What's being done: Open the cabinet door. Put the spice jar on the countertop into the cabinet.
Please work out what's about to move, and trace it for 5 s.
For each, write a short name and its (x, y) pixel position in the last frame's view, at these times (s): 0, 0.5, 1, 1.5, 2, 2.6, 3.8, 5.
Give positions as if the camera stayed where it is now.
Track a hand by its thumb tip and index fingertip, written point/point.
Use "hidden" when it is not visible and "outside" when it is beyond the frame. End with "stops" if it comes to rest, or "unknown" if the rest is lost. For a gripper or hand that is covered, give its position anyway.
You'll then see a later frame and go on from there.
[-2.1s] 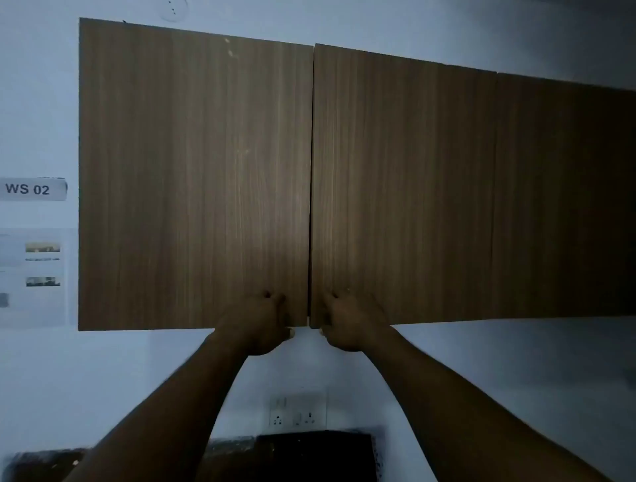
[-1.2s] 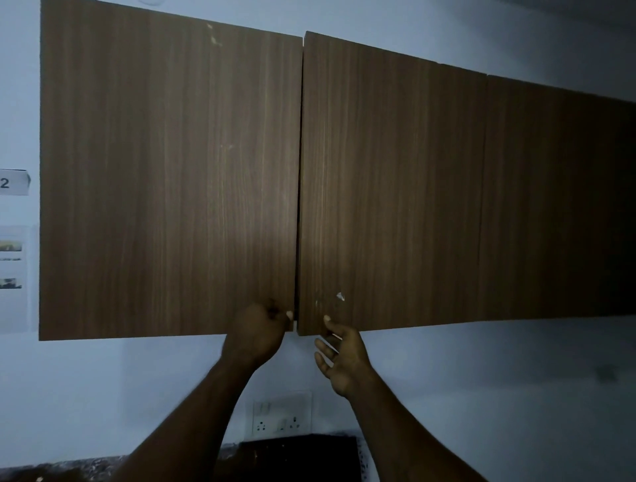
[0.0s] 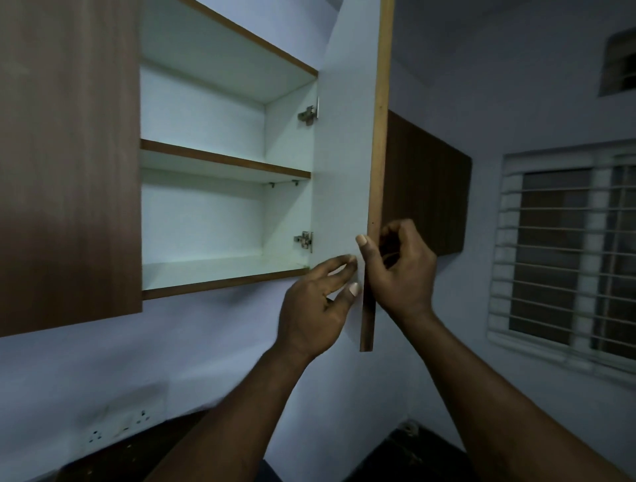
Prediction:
wooden cabinet door (right-hinged): (352, 159) (378, 152) (387, 160) (331, 258) stops
wooden cabinet door (left-hinged): (70, 159) (70, 159) (70, 159) (70, 159) (70, 159) (22, 153) hidden hidden
left hand: (356, 280)/(352, 255) (398, 298)/(408, 257) (399, 312)/(414, 274) (311, 308)/(316, 299) (162, 287)/(152, 287) (165, 291)/(138, 289) unknown
right hand: (364, 233)/(381, 239) (437, 255)/(431, 245) (448, 288)/(450, 274) (369, 279)/(369, 281) (230, 310)/(232, 308) (138, 339)/(140, 330) unknown

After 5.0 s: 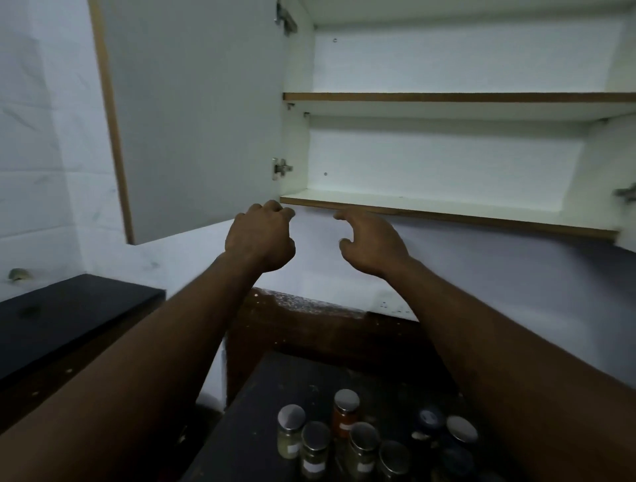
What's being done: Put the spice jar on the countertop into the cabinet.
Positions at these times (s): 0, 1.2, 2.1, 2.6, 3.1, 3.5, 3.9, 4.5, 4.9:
wide blue-lidded spice jar with white label: hidden outside outside outside outside outside outside outside (503, 443)
left hand: (285, 238)/(291, 210) (479, 381)/(478, 356) (474, 425)/(475, 408) (419, 404)/(420, 394) (449, 443)/(449, 430) (467, 468)/(468, 456) outside/(483, 461) outside/(489, 458) (501, 461)/(489, 387)
right hand: (347, 241)/(338, 215) (490, 392)/(487, 375) (489, 448)/(492, 441) (468, 449)/(466, 437) (474, 469)/(476, 455) outside/(491, 470) outside/(501, 471) outside (486, 421)/(519, 428)

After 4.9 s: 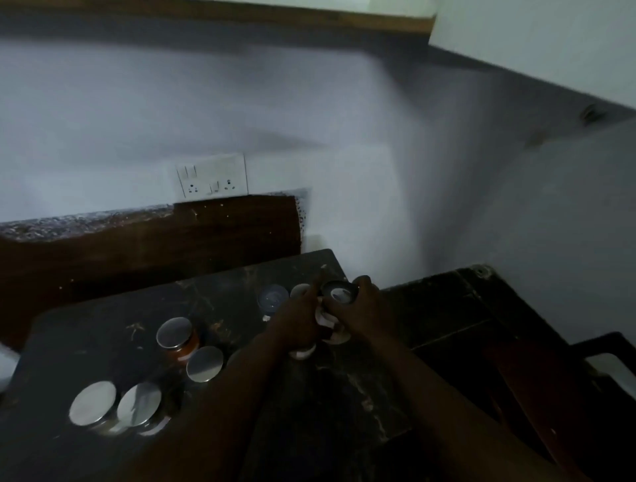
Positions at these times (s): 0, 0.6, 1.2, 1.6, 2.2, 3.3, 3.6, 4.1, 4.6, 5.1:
wide blue-lidded spice jar with white label: (338, 309) (313, 203) outside outside outside stops
blue-lidded spice jar with tan powder: (302, 350) (302, 350) (302, 350) (302, 350) (302, 350) (302, 350) (302, 350) (301, 329) (305, 326) (300, 224)
left hand: (338, 331)/(319, 262) (315, 218)/(277, 142) outside outside outside (338, 163)/(335, 131) (313, 272)/(307, 248) (304, 340)/(290, 307) (303, 334)/(293, 304) (297, 230)/(287, 209)
right hand: (321, 301)/(350, 286) (302, 228)/(330, 161) outside outside outside (330, 176)/(332, 158) (300, 287)/(305, 257) (297, 345)/(307, 308) (294, 339)/(307, 305) (288, 245)/(314, 208)

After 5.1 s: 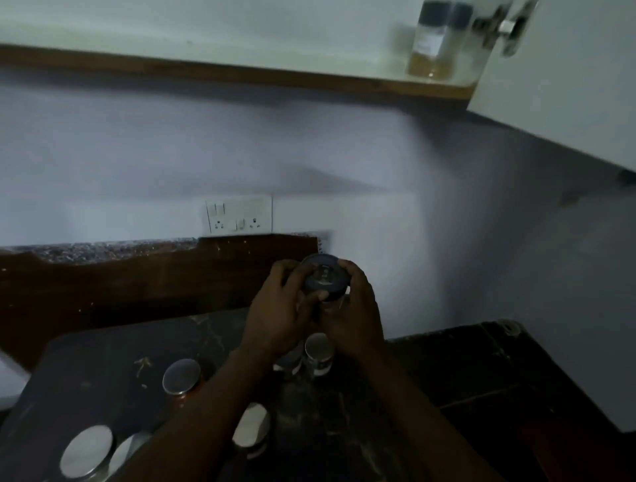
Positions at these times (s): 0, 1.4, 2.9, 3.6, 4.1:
blue-lidded spice jar with tan powder: (325, 281) (382, 34) (390, 42) stops
silver-lidded glass jar with a little dark spice: (251, 430) (251, 430) (251, 430) (257, 426) (281, 302)
left hand: (322, 288)/(313, 263) (378, 54)/(360, 65) (314, 233)/(311, 216) (258, 454)/(257, 399) (296, 305)/(276, 267)
right hand: (311, 302)/(340, 263) (388, 54)/(405, 46) (327, 225)/(322, 220) (263, 450)/(266, 414) (270, 329)/(289, 286)

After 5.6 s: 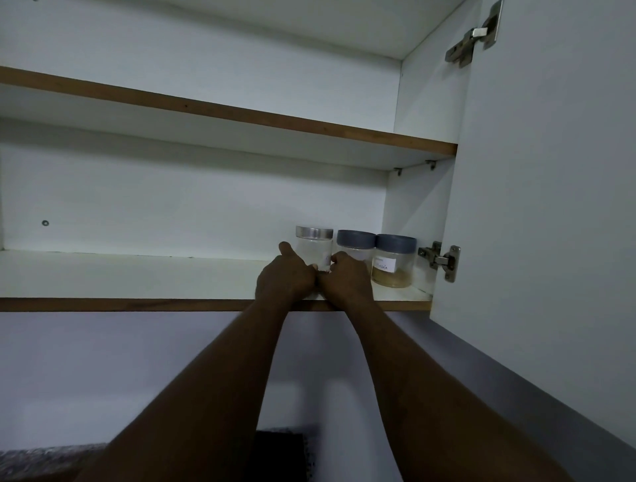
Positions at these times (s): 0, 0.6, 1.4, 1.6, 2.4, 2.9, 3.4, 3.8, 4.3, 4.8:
silver-lidded glass jar full of brown spice: outside outside outside outside outside (138, 438) (249, 251) (268, 254) (274, 250) (254, 254)
left hand: (314, 266)/(290, 257) (315, 273)/(296, 265) outside outside outside (162, 415)/(140, 364) (259, 236)/(244, 204) (278, 242)/(258, 217) (270, 254)/(257, 214) (226, 273)/(224, 254)
right hand: (318, 266)/(329, 265) (323, 278)/(338, 272) outside outside outside (144, 455)/(202, 370) (245, 258)/(287, 210) (275, 258)/(291, 225) (285, 257)/(297, 234) (264, 281)/(265, 267)

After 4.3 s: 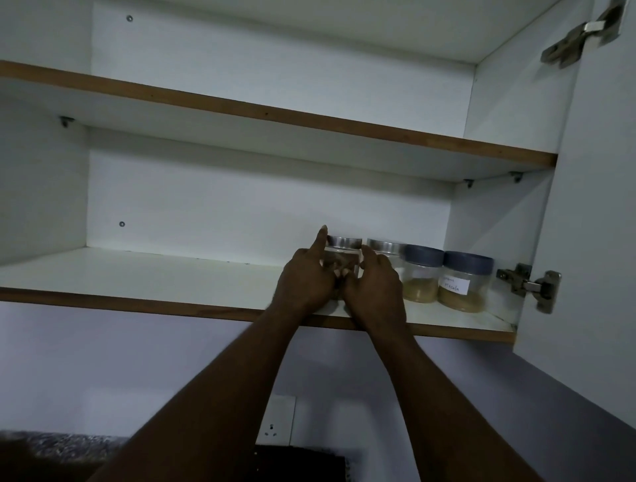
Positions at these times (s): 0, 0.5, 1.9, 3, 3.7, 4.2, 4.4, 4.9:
silver-lidded glass jar half full of brown spice: hidden hidden outside (236, 292) (281, 262) (282, 263) (284, 263) (273, 277)
left hand: (333, 267)/(321, 225) (295, 286)/(293, 265) outside (258, 272)/(234, 216) (287, 250)/(266, 240) (290, 257)/(263, 236) (289, 259)/(258, 234) (164, 376)/(164, 363)
right hand: (349, 271)/(361, 247) (331, 297)/(335, 282) outside (232, 299)/(282, 237) (280, 264)/(311, 229) (294, 261)/(306, 240) (292, 262)/(307, 246) (191, 371)/(194, 363)

